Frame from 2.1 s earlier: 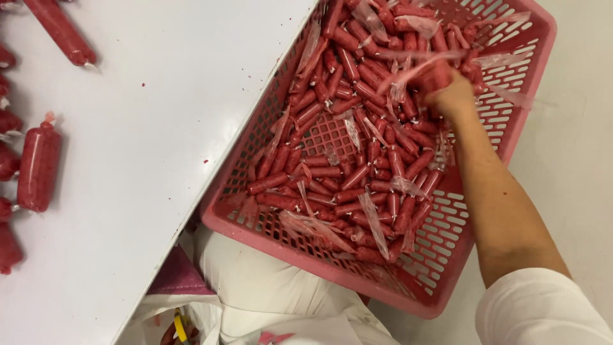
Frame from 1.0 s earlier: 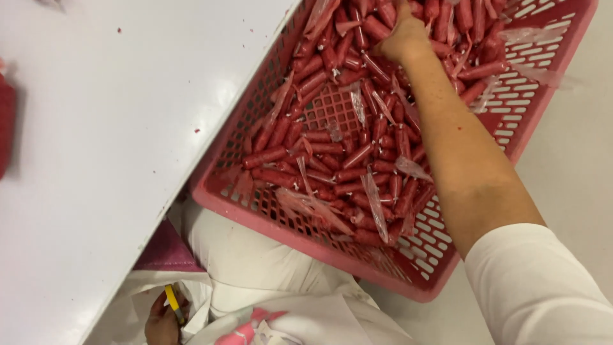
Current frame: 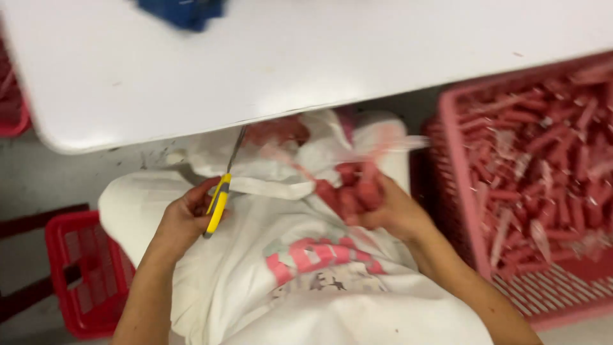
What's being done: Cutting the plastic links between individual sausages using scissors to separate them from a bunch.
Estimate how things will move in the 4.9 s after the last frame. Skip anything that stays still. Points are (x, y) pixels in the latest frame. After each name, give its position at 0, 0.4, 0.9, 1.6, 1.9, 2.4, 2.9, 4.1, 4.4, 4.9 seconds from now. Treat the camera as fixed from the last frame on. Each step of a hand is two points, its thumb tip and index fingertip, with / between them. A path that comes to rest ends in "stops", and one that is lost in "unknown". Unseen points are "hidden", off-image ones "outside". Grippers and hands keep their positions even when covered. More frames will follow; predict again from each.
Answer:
yellow and grey scissors: (222, 192) (205, 232) (219, 206) (223, 204) (224, 207) (223, 216) (221, 216) (228, 206) (231, 201) (218, 208)
bunch of red sausages: (351, 192) (287, 151) (268, 159) (280, 158) (280, 161) (281, 161) (288, 161) (288, 153) stops
left hand: (229, 220)/(216, 181) (197, 261)/(211, 221) (216, 230)/(228, 192) (208, 228)/(227, 196) (209, 232)/(229, 196) (213, 244)/(229, 207) (213, 238)/(228, 202) (223, 230)/(235, 195) (227, 227)/(238, 190) (211, 231)/(226, 192)
right hand: (346, 225)/(344, 170) (287, 165)/(285, 150) (271, 175)/(276, 163) (275, 180)/(273, 153) (278, 187)/(274, 159) (283, 185)/(277, 156) (286, 185)/(281, 154) (294, 172)/(293, 146) stops

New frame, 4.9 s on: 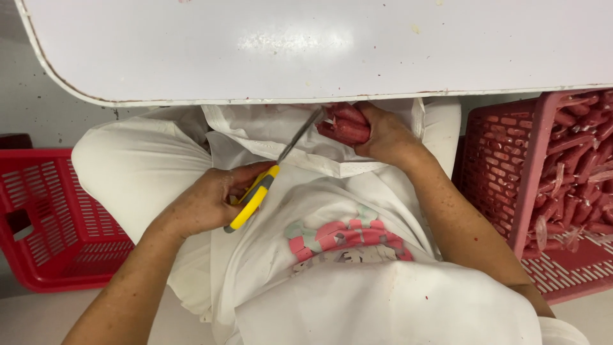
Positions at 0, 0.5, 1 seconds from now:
yellow and grey scissors: (265, 183) (280, 170) (272, 168)
left hand: (258, 211)/(274, 165) (271, 195)/(286, 155) (251, 186)/(271, 151)

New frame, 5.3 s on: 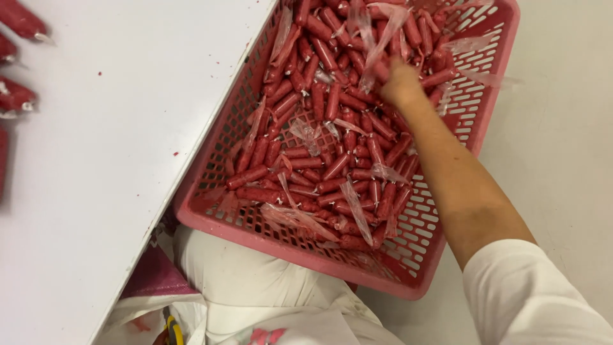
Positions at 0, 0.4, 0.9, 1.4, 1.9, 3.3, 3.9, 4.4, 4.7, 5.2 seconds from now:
yellow and grey scissors: hidden (174, 331) (175, 329) (174, 332) (175, 332) outside outside outside outside outside
bunch of red sausages: (381, 65) (401, 70) (320, 99) (349, 98) (322, 95) (249, 329) outside outside outside outside
right hand: (387, 89)/(394, 60) (393, 104)/(390, 67) (302, 109)/(330, 94) (343, 114)/(331, 86) (335, 129)/(307, 116) outside/(230, 334) outside outside outside outside

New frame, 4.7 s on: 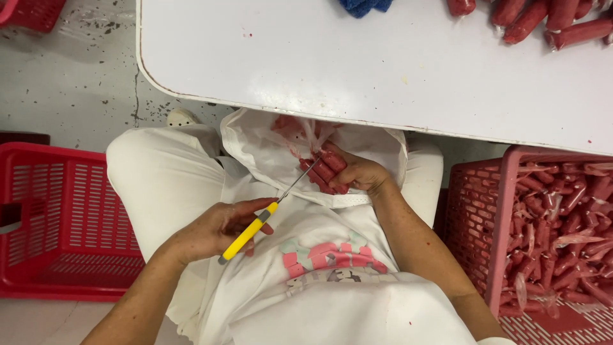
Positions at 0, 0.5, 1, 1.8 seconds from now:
yellow and grey scissors: (262, 218) (275, 207) (273, 205) (282, 193)
bunch of red sausages: (326, 170) (324, 171) (327, 168) (337, 163)
left hand: (255, 252)/(274, 208) (266, 234)/(283, 195) (262, 234)/(281, 194) (271, 215)/(290, 183)
right hand: (332, 189)/(311, 146) (332, 194)/(316, 156) (334, 199)/(322, 134) (342, 190)/(337, 129)

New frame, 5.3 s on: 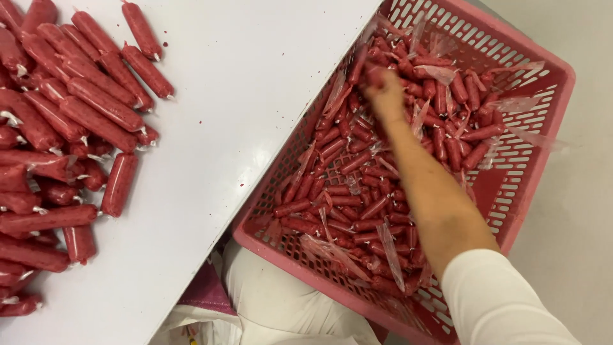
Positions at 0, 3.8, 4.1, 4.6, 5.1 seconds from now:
yellow and grey scissors: hidden (213, 344) (204, 339) outside outside
bunch of red sausages: (374, 77) (379, 82) (365, 114) (352, 252) outside
right hand: (358, 91)/(366, 78) (376, 113)/(363, 97) (358, 101)/(364, 101) (357, 291)/(333, 223) outside

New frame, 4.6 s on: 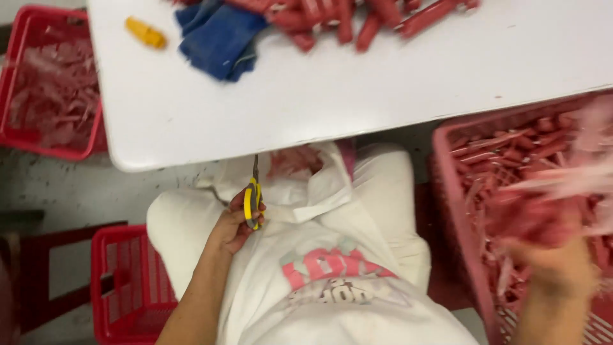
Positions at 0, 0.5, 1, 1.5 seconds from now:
yellow and grey scissors: (253, 196) (213, 264) (236, 233) (226, 237)
bunch of red sausages: (530, 217) (296, 185) (300, 189) (296, 190)
left hand: (259, 215)/(253, 188) (213, 281)/(225, 250) (225, 249)/(243, 224) (218, 254)/(235, 232)
right hand: (499, 247)/(533, 184) (294, 196)/(293, 187) (302, 213)/(300, 162) (295, 207)/(293, 158)

